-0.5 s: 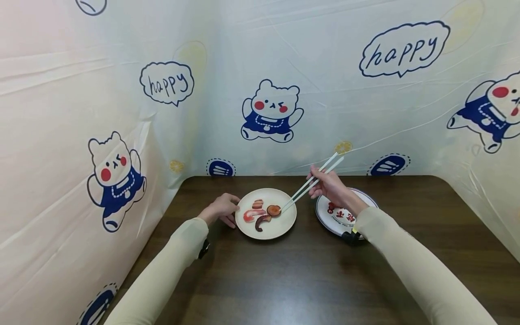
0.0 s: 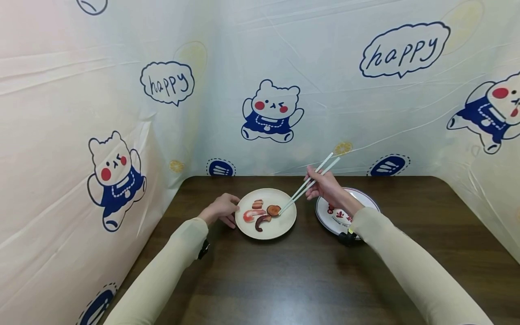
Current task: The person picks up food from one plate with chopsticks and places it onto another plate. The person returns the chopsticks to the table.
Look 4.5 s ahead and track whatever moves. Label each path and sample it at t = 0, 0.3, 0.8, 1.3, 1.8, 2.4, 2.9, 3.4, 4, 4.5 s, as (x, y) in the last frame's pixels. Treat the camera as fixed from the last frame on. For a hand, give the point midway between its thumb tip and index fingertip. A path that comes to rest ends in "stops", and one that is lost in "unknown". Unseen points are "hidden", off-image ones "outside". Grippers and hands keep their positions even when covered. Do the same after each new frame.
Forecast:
pale green chopsticks: (308, 183) (305, 185) (297, 186) (293, 188) (290, 190) (287, 191) (285, 193) (289, 192) stops
right hand: (300, 175) (296, 175) (288, 177) (283, 178) (279, 180) (277, 181) (274, 183) (277, 183) stops

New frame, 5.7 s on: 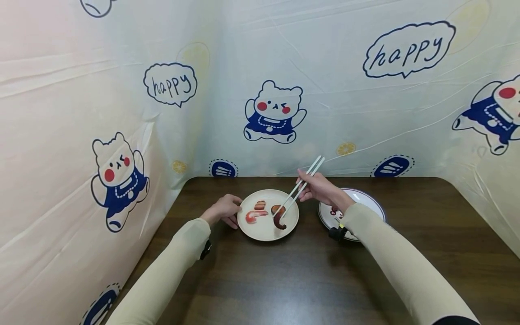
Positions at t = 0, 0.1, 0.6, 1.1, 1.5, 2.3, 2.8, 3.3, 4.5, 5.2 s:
pale green chopsticks: (300, 186) (301, 186) (306, 180) (316, 177) (323, 175) (336, 174) (346, 172) (357, 175) (373, 188) (374, 192)
dark red octopus tentacle: (277, 218) (278, 219) (286, 217) (294, 213) (301, 210) (310, 206) (317, 205) (327, 205) (338, 212) (339, 214)
right hand: (290, 177) (292, 177) (297, 173) (306, 168) (314, 165) (328, 163) (338, 165) (349, 168) (365, 181) (367, 184)

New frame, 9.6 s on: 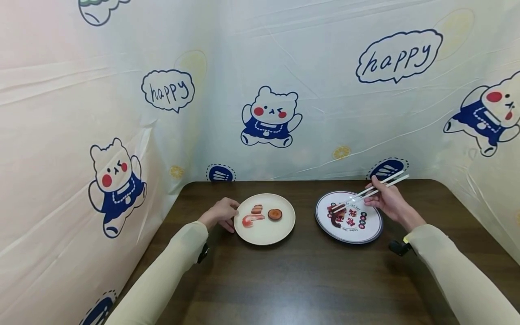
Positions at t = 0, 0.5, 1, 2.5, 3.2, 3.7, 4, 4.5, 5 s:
pale green chopsticks: (370, 191) (366, 191) (362, 190) (333, 186) (325, 186) (316, 189) (311, 190) (306, 193) (304, 195)
right hand: (363, 183) (359, 182) (353, 181) (327, 177) (318, 178) (308, 181) (304, 181) (298, 184) (295, 186)

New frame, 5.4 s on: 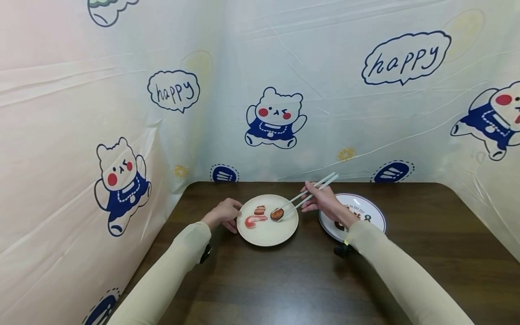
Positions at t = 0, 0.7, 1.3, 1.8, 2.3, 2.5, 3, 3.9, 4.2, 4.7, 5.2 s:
pale green chopsticks: (306, 195) (305, 193) (306, 191) (307, 191) (308, 189) (309, 185) (315, 181) (333, 177) (339, 177) (350, 176) (361, 177)
round brown and orange food piece: (277, 214) (276, 214) (276, 213) (276, 211) (279, 214) (281, 210) (287, 206) (305, 198) (310, 197) (320, 195) (328, 196)
right hand: (296, 187) (294, 186) (297, 184) (298, 183) (298, 181) (301, 177) (307, 173) (327, 168) (333, 167) (345, 167) (354, 168)

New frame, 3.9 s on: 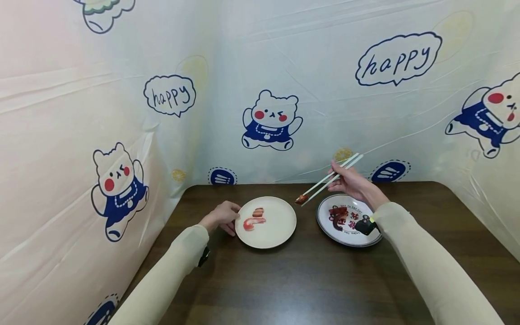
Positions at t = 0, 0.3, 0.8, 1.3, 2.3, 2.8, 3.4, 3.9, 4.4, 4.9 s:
pale green chopsticks: (330, 178) (335, 178) (347, 176) (357, 177) (374, 180) (385, 183) (389, 186) (389, 188) stops
round brown and orange food piece: (302, 199) (307, 198) (317, 196) (325, 197) (341, 200) (349, 202) (352, 204) stops
right hand: (324, 169) (329, 168) (341, 167) (351, 168) (368, 172) (378, 175) (381, 178) (382, 180) stops

